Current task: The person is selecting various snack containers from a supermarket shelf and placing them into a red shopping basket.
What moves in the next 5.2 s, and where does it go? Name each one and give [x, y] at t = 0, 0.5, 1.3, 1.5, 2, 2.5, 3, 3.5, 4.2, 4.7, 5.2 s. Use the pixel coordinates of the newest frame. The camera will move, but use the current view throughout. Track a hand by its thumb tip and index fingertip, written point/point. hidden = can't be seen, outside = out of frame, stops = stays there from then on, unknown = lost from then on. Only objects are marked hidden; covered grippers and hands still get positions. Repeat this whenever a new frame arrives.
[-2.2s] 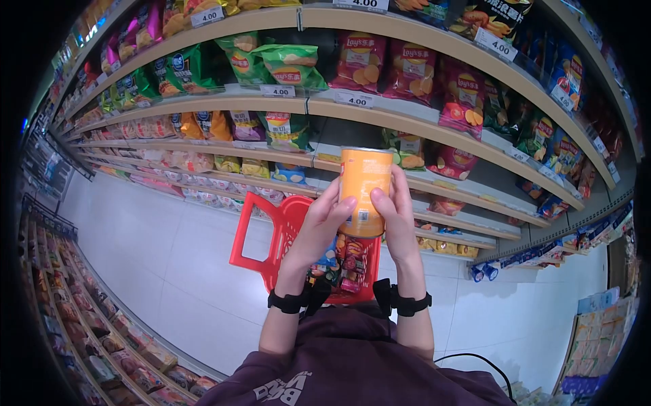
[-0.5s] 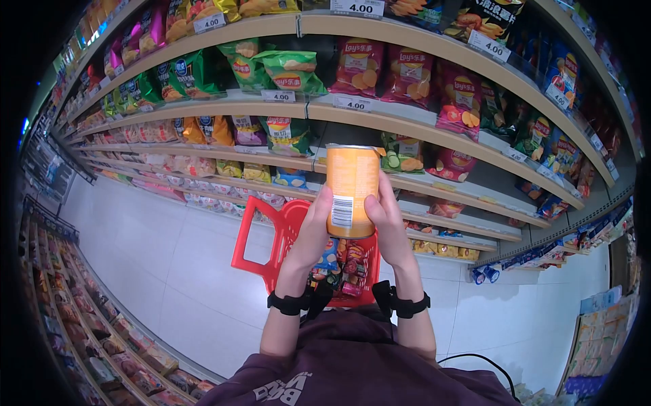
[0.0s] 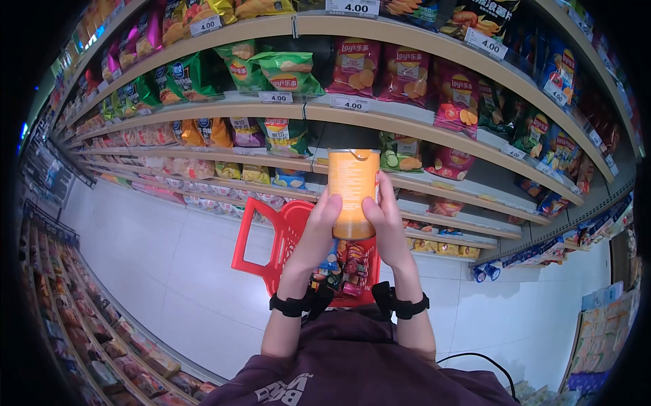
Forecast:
orange Lay's chip can: [353, 193] [346, 190] [349, 195] [348, 198] [351, 195] [354, 204] [354, 222] [345, 212] [327, 207] [318, 200] [323, 199]
left hand: [337, 193]/[349, 181] [326, 188]/[343, 180] [330, 186]/[348, 191] [331, 186]/[354, 198] [346, 192]/[349, 188] [362, 244]/[347, 187] [360, 247]/[354, 195] [361, 231]/[345, 195] [306, 194]/[325, 187] [304, 194]/[326, 181] [319, 195]/[325, 179]
right hand: [358, 199]/[370, 167] [350, 197]/[368, 162] [364, 185]/[371, 166] [366, 184]/[364, 170] [363, 191]/[364, 171] [357, 241]/[362, 178] [348, 252]/[355, 193] [356, 216]/[355, 185] [337, 221]/[334, 203] [339, 215]/[330, 200] [328, 225]/[331, 196]

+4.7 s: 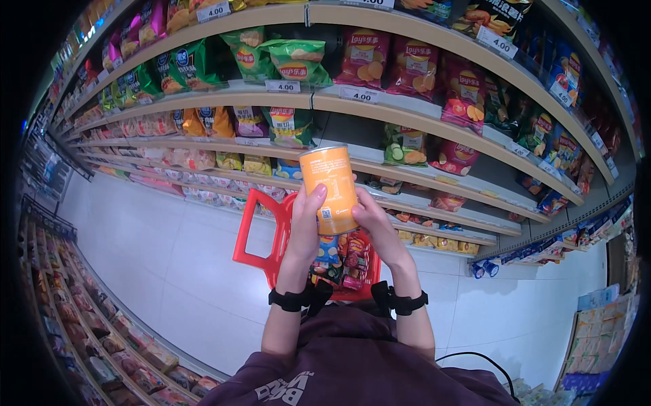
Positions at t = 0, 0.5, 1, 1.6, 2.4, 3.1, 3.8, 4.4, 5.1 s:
orange Lay's chip can: [331, 190] [334, 189] [340, 184] [338, 184] [344, 184] [357, 190] [342, 193] [351, 197] [342, 198]
left hand: [318, 182]/[338, 171] [332, 185]/[336, 169] [340, 182]/[335, 169] [312, 171]/[334, 170] [319, 172]/[335, 169] [374, 219]/[349, 166] [348, 215]/[336, 170] [343, 183]/[348, 171] [324, 179]/[344, 178]
right hand: [353, 205]/[342, 190] [340, 216]/[342, 187] [343, 212]/[352, 181] [362, 198]/[361, 180] [370, 193]/[368, 177] [347, 234]/[363, 184] [344, 236]/[353, 186] [349, 213]/[364, 178] [361, 199]/[364, 176]

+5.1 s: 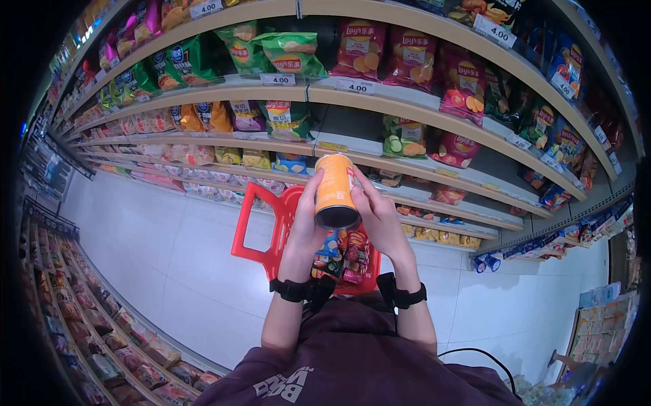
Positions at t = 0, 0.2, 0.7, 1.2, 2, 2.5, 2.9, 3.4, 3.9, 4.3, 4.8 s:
orange Lay's chip can: [336, 191] [333, 187] [336, 195] [340, 227] [338, 252] [338, 247] [339, 271] [347, 286] [352, 270] [353, 274] [355, 264]
left hand: [317, 171]/[338, 170] [323, 171]/[338, 170] [358, 221]/[343, 182] [349, 242]/[338, 212] [330, 265]/[326, 233] [329, 266]/[326, 231] [333, 285]/[337, 257] [338, 297]/[344, 276] [350, 278]/[348, 263] [350, 271]/[351, 265] [354, 270]/[353, 263]
right hand: [354, 191]/[358, 168] [347, 202]/[356, 167] [343, 232]/[350, 177] [341, 255]/[344, 212] [345, 271]/[342, 236] [349, 266]/[343, 233] [348, 287]/[344, 259] [352, 300]/[351, 276] [353, 277]/[357, 266] [352, 279]/[356, 270] [354, 274]/[357, 263]

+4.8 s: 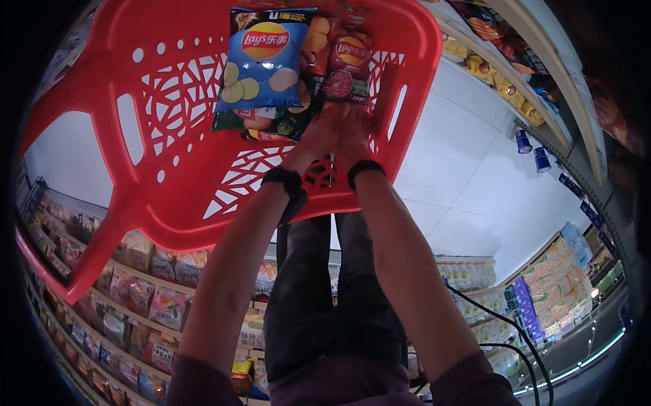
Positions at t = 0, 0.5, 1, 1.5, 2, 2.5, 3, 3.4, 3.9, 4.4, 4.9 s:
orange Lay's chip can: [344, 114] [342, 111] [344, 110] [337, 105] [337, 106] [332, 104] [334, 101] [338, 99] [344, 104] stops
left hand: [339, 131]/[339, 111] [338, 114]/[330, 108] [335, 120]/[337, 118] [337, 110]/[339, 109] [329, 103]/[334, 111] [331, 106]/[335, 107] [337, 115]/[334, 104] [332, 112]/[341, 111] [283, 144]/[292, 143] [208, 183]/[221, 178] [203, 188]/[198, 176]
right hand: [339, 128]/[349, 105] [334, 119]/[346, 117] [341, 117]/[346, 114] [339, 111]/[343, 100] [336, 115]/[345, 106] [339, 105]/[338, 101] [338, 102]/[337, 100] [340, 108]/[341, 104] [316, 162]/[313, 156] [325, 204]/[327, 190] [399, 269]/[407, 246]

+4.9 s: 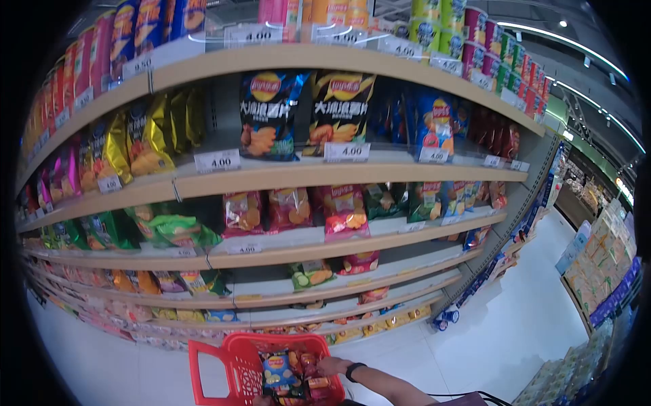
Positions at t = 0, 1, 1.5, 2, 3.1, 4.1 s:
lime green chip can: [427, 8] [427, 8] [427, 8] [427, 8] [428, 0] [453, 45]
left hand: [268, 397]/[265, 398] [291, 363]/[289, 365] [400, 240]/[395, 238] [475, 80]/[464, 76] [443, 18]/[403, 1] [478, 68]/[449, 54]
right hand: [321, 373]/[323, 371] [329, 356]/[326, 354] [409, 242]/[407, 237] [488, 116]/[487, 109] [458, 35]/[454, 19] [487, 79]/[478, 65]

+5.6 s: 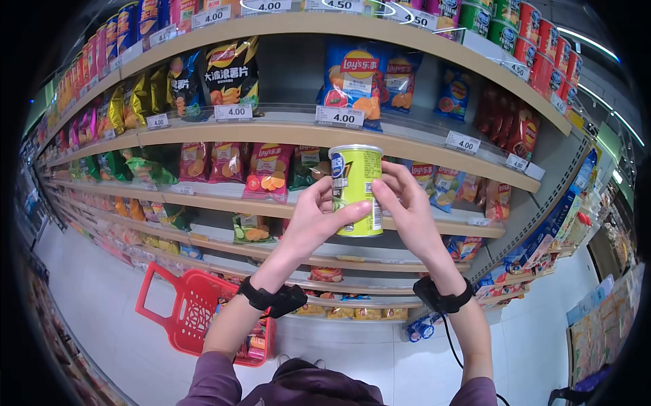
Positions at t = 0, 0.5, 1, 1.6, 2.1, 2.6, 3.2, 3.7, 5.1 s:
lime green chip can: [357, 190] [379, 192] [383, 191] [382, 198] [363, 199] [357, 192] [358, 186] [358, 190] [355, 212]
left hand: [368, 208]/[357, 182] [371, 209]/[355, 185] [387, 221]/[360, 174] [372, 230]/[355, 163] [371, 234]/[345, 172] [351, 216]/[340, 183] [361, 220]/[333, 171] [346, 193]/[345, 183] [367, 233]/[327, 179]
right hand: [373, 186]/[375, 167] [394, 178]/[381, 168] [397, 182]/[389, 168] [373, 236]/[387, 168] [369, 201]/[388, 158] [373, 187]/[375, 162] [367, 180]/[379, 157] [378, 176]/[369, 164] [349, 216]/[367, 170]

